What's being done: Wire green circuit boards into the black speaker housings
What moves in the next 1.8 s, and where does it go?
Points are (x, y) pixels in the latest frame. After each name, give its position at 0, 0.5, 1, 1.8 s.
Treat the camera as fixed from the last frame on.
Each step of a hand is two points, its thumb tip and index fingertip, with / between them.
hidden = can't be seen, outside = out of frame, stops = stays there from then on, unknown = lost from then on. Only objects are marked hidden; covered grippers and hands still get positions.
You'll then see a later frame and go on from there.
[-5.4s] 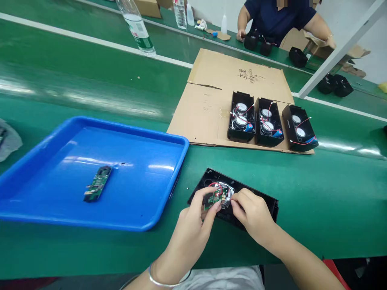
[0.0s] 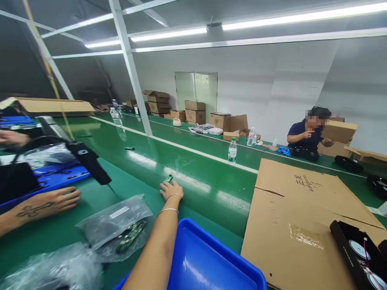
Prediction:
green circuit board: (169, 179) (190, 180) outside hidden
left hand: (183, 185)/(177, 180) (197, 180)/(194, 180) outside unknown

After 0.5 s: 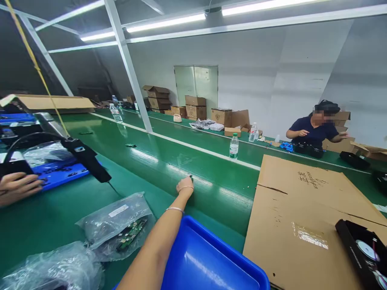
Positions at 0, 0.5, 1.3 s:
green circuit board: (191, 177) outside hidden
left hand: (198, 177)/(195, 176) outside unknown

